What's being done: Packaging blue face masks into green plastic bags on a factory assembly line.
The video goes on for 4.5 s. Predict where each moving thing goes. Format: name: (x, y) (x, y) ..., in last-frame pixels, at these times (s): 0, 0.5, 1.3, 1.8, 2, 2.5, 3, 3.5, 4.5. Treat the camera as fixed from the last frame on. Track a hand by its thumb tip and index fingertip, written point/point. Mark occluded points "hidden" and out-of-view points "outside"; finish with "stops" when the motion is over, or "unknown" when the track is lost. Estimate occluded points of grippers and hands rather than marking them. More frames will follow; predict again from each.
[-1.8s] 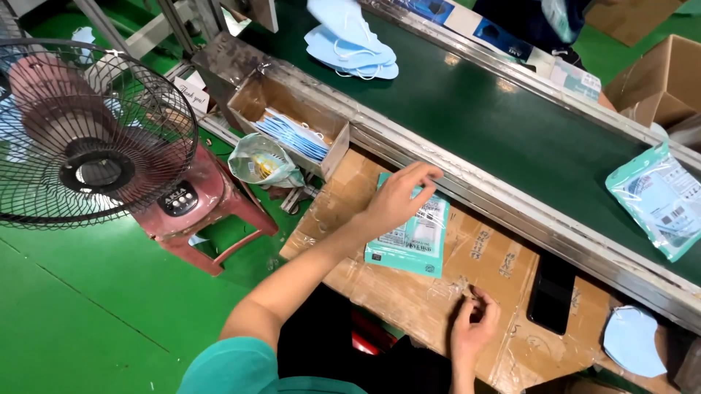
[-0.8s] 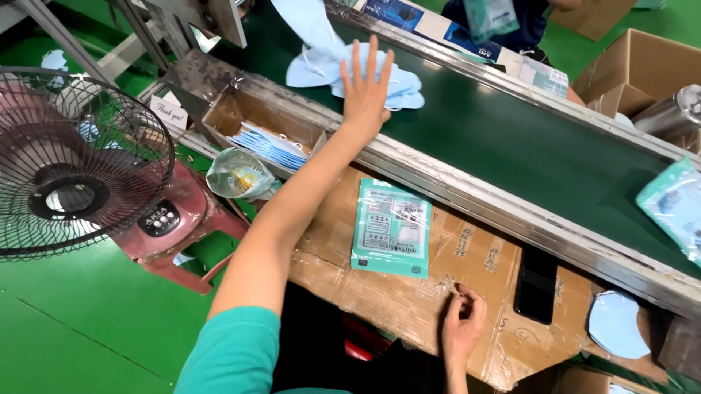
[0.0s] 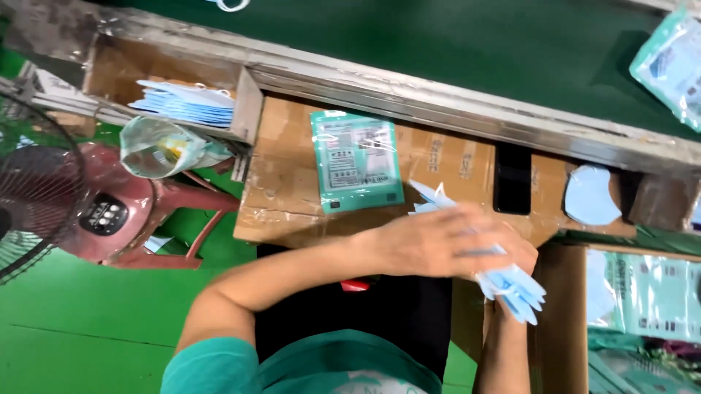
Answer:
stack of blue face masks: (487, 257) (459, 230) (460, 226) (457, 214) (400, 208) (398, 228) (423, 230) (436, 222) (434, 181)
green plastic mask bag: (357, 161) (357, 161) (357, 161) (361, 156) (362, 149) (372, 164) (433, 158) (421, 166) (419, 176)
left hand: (471, 262)/(500, 253) (437, 252)/(439, 190) (446, 248)/(443, 195) (359, 201)/(370, 188) (369, 193)/(376, 180) (382, 193)/(383, 187) (383, 198)/(356, 164) (416, 225)/(417, 211) (428, 248)/(431, 244)
right hand: (462, 239)/(472, 214) (442, 243)/(488, 203) (461, 246)/(471, 218) (479, 221)/(480, 207) (423, 204)/(424, 193) (407, 221)/(416, 213) (436, 219)/(440, 214) (445, 214)/(505, 197) (441, 220)/(432, 212)

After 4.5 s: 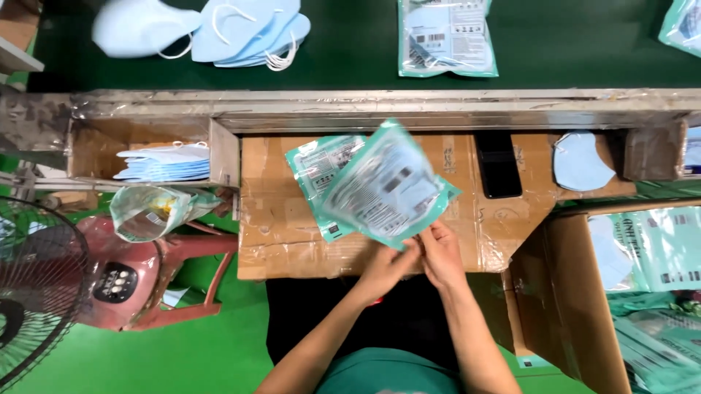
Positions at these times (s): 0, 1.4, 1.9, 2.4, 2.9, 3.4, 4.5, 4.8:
stack of blue face masks: (403, 186) (414, 252) (401, 251) (395, 256) (397, 268) hidden hidden hidden
green plastic mask bag: (389, 184) (417, 250) (402, 251) (398, 256) (401, 267) hidden hidden hidden
left hand: (415, 251)/(417, 246) (376, 216)/(370, 224) (389, 237)/(390, 232) (409, 259)/(412, 252) (373, 232)/(375, 227) (374, 244)/(373, 226) (259, 127)/(203, 86) (251, 88)/(162, 60)
right hand: (421, 221)/(412, 214) (467, 225)/(471, 225) (431, 248)/(438, 241) (422, 261)/(426, 254) (437, 259)/(438, 253) (530, 162)/(530, 153) (398, 205)/(400, 189) (398, 209)/(401, 192)

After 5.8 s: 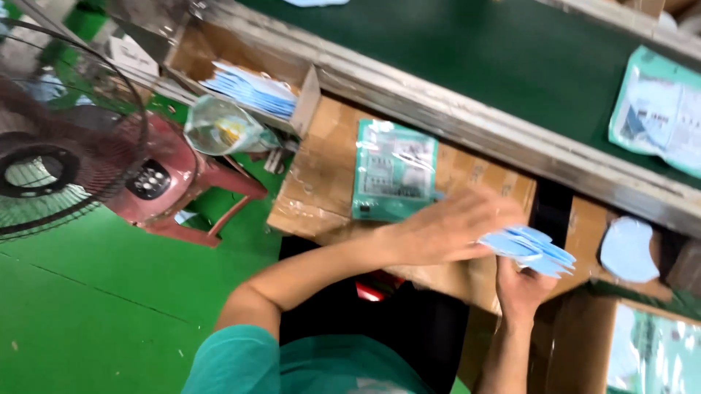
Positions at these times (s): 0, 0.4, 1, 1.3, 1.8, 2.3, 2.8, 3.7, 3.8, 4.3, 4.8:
stack of blue face masks: (524, 246) (470, 247) (485, 245) (447, 234) (421, 248) (442, 247) (446, 211) (446, 266) (444, 273) (436, 260) (426, 252)
green plastic mask bag: (394, 171) (394, 171) (394, 171) (395, 175) (403, 191) (446, 202) (433, 193) (451, 259) (448, 267) (432, 258) (425, 249)
left hand: (488, 249)/(526, 238) (457, 270)/(463, 199) (434, 239)/(437, 213) (391, 213)/(401, 204) (406, 211)/(411, 204) (413, 221)/(406, 200) (431, 241)/(432, 232) (440, 233)/(436, 220) (435, 232)/(434, 225) (438, 249)/(441, 237) (433, 223)/(433, 214)
right hand: (498, 246)/(512, 234) (461, 258)/(513, 230) (497, 256)/(506, 243) (467, 234)/(473, 217) (432, 241)/(435, 238) (457, 241)/(465, 229) (450, 245)/(446, 237) (501, 254)/(506, 246) (506, 259)/(507, 256) (466, 260)/(474, 252) (464, 256)/(466, 252)

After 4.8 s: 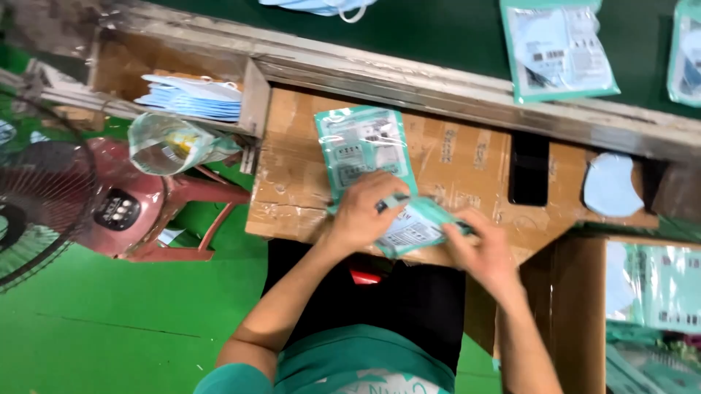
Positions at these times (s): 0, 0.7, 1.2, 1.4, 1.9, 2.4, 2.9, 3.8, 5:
stack of blue face masks: (318, 5) outside (484, 217) (459, 207) (454, 219) (461, 216) (398, 196) (420, 210) (442, 232)
green plastic mask bag: (365, 153) (365, 153) (365, 153) (365, 153) (365, 153) (363, 163) (358, 148) (404, 168) (436, 232)
left hand: (407, 204)/(404, 194) outside (453, 242)/(456, 168) (437, 239)/(437, 174) (439, 239)/(435, 176) (376, 202)/(382, 192) (378, 183)/(380, 173) (409, 226)/(413, 220) (429, 241)/(435, 211)
right hand: (445, 228)/(446, 224) (531, 195)/(539, 173) (473, 225)/(505, 195) (441, 232)/(504, 185) (432, 236)/(498, 193) (480, 223)/(486, 208) (417, 188)/(414, 177) (430, 206)/(438, 198) (443, 242)/(453, 226)

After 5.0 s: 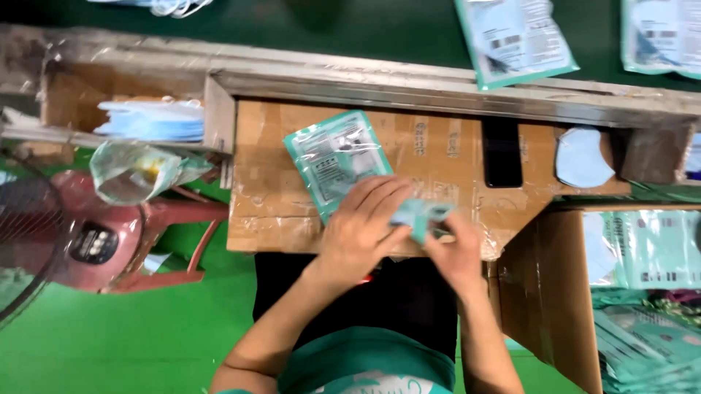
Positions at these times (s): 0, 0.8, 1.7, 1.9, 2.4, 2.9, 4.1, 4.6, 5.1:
stack of blue face masks: (414, 216) (414, 242) (393, 246) (405, 236) hidden hidden hidden hidden hidden
green plastic mask bag: (407, 217) (417, 235) (395, 240) (406, 232) hidden hidden hidden hidden hidden
stack of blue face masks: (153, 4) (153, 4) (153, 4) (153, 4) (153, 4) (153, 4) outside (413, 34) (428, 172)
left hand: (401, 226)/(402, 195) (395, 213)/(395, 205) (388, 218)/(391, 211) (374, 198)/(377, 185) (311, 98)/(297, 64) (294, 60)/(270, 18) outside (404, 105)/(426, 75) (418, 206)/(417, 136)
right hand: (421, 227)/(429, 211) (453, 221)/(452, 215) (433, 240)/(435, 234) (467, 226)/(463, 217) (534, 152)/(542, 143) (426, 179)/(433, 162) unknown

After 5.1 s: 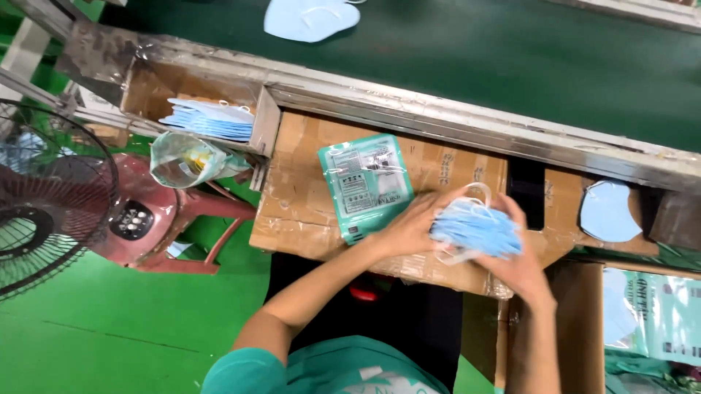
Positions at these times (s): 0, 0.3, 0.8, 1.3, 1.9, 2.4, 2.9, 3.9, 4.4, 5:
stack of blue face masks: (475, 228) (484, 239) (492, 233) (488, 232) (503, 228) (476, 241) (474, 241) (434, 248) (431, 252) (439, 254)
single blue face mask: (310, 19) (310, 19) (310, 19) outside (484, 150) hidden hidden hidden hidden hidden
left hand: (455, 252)/(464, 187) (462, 255)/(463, 194) (426, 160)/(432, 135) (383, 4)/outside (468, 175)/(471, 166) (449, 277)/(453, 200) (453, 256)/(453, 214) (414, 228)/(444, 225) (406, 236)/(433, 237) (412, 240)/(436, 243)
right hand: (470, 247)/(498, 199) (463, 253)/(518, 210) (478, 246)/(493, 229) (481, 243)/(494, 232) (489, 236)/(531, 205) (461, 261)/(501, 226) (450, 259)/(474, 227) (471, 263)/(479, 249) (467, 271)/(463, 262) (458, 267)/(466, 257)

